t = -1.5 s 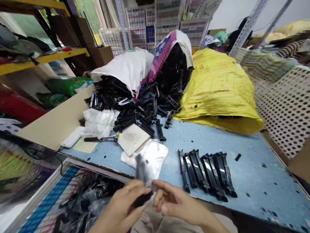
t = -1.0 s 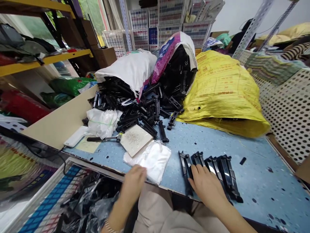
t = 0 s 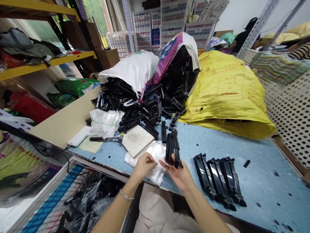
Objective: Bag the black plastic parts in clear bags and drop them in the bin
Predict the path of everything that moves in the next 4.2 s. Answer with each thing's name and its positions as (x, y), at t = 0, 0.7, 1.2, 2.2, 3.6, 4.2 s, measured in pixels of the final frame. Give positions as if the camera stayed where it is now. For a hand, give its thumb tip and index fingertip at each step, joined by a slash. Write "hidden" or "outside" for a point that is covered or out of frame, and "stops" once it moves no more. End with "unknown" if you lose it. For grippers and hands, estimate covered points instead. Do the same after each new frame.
pair of black plastic parts: (173, 150) (168, 176) (108, 203) hidden hidden hidden
pair of black plastic parts: (204, 175) (204, 175) (206, 176) (173, 145) (105, 205) hidden
pair of black plastic parts: (219, 182) (219, 182) (219, 182) (219, 182) (224, 188) (187, 159)
clear plastic bag: (154, 162) (160, 168) (109, 190) hidden hidden hidden
clear plastic bag: hidden hidden hidden (154, 161) (108, 200) hidden
left hand: (156, 164)/(152, 162) (152, 176)/(161, 159) (111, 207)/(118, 204) (156, 164)/(155, 166) (105, 206)/(112, 198) (159, 164)/(158, 167)
right hand: (176, 158)/(173, 159) (170, 180)/(165, 185) (201, 174)/(188, 170) (175, 151)/(172, 153) (213, 177)/(197, 172) (189, 165)/(184, 162)

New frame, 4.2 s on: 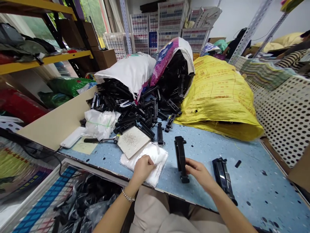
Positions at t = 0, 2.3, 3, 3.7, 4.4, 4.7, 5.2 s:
pair of black plastic parts: (224, 179) hidden (166, 145) (168, 149) (164, 169) (146, 179) (97, 220)
clear plastic bag: hidden (153, 159) (151, 163) (150, 161) (159, 157) (150, 164) (107, 209)
left hand: (154, 165)/(153, 168) (157, 173)/(157, 170) (155, 168)/(152, 169) (141, 167)/(148, 166) (146, 178)/(155, 168) (164, 213)/(172, 191) (114, 204)/(113, 201)

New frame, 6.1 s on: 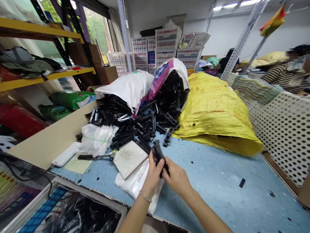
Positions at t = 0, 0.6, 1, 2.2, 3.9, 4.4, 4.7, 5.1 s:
black plastic part: (160, 159) (194, 187) (179, 184) (214, 208) stops
black plastic part: hidden hidden hidden hidden (175, 170) (168, 189) hidden hidden
left hand: (161, 162)/(156, 153) (196, 197)/(184, 169) (179, 173)/(178, 166) (179, 162)/(181, 167) (178, 162)/(177, 162) (172, 175)/(167, 170) (185, 190)/(182, 177) (151, 154)/(154, 153)
right hand: (165, 170)/(163, 163) (199, 170)/(195, 180) (186, 212)/(188, 213) (185, 163)/(183, 163) (186, 161)/(182, 168) (168, 162)/(165, 158) (142, 136)/(146, 129) (161, 169)/(159, 153)

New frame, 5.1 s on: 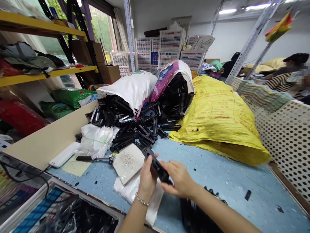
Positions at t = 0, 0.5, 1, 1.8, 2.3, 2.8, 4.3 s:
black plastic part: (157, 166) (174, 194) (169, 199) hidden hidden hidden hidden
black plastic part: hidden hidden hidden (170, 164) (179, 190) (172, 200) hidden
left hand: (153, 159)/(156, 158) (176, 180)/(176, 179) (175, 186)/(166, 178) (162, 165)/(166, 156) (184, 178)/(181, 175) (175, 187)/(174, 187) (152, 199)/(148, 205)
right hand: (163, 176)/(161, 159) (186, 179)/(183, 191) (169, 161)/(167, 165) (180, 163)/(170, 176) (191, 172)/(187, 184) (188, 230)/(184, 222) (174, 193)/(169, 193)

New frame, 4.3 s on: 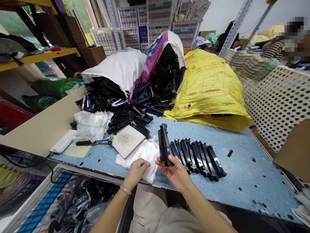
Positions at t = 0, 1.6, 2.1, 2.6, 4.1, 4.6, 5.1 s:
pair of black plastic parts: (165, 145) (160, 163) hidden hidden hidden hidden hidden
pair of black plastic parts: (180, 154) (180, 154) (179, 159) (170, 147) (162, 166) hidden hidden
pair of black plastic parts: (190, 155) (190, 155) (190, 155) (190, 155) (190, 155) (190, 155) (172, 154)
clear plastic bag: hidden hidden hidden (145, 160) (155, 159) hidden hidden
left hand: (150, 165)/(147, 170) (144, 187)/(151, 169) unknown
right hand: (168, 157)/(164, 158) (167, 168)/(158, 181) (175, 160)/(165, 158) (175, 149)/(171, 145) (163, 173)/(158, 176) (179, 160)/(170, 154) (177, 154)/(172, 148)

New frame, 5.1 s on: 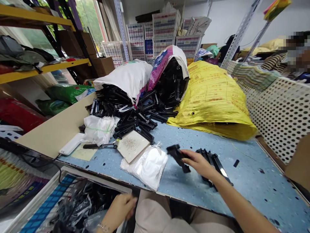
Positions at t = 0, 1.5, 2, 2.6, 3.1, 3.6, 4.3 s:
pair of black plastic parts: (178, 158) (164, 167) hidden hidden hidden hidden hidden
pair of black plastic parts: (204, 162) (204, 162) (209, 161) (182, 155) (175, 148) (170, 141) (168, 143)
clear plastic bag: (150, 166) (155, 161) hidden hidden hidden hidden hidden
left hand: (138, 199)/(137, 212) (152, 181)/(161, 163) unknown
right hand: (182, 160)/(177, 154) (163, 174)/(160, 177) (196, 166)/(184, 162) (184, 163)/(178, 159) (175, 158)/(170, 160) (172, 149)/(169, 150) (168, 151)/(165, 153)

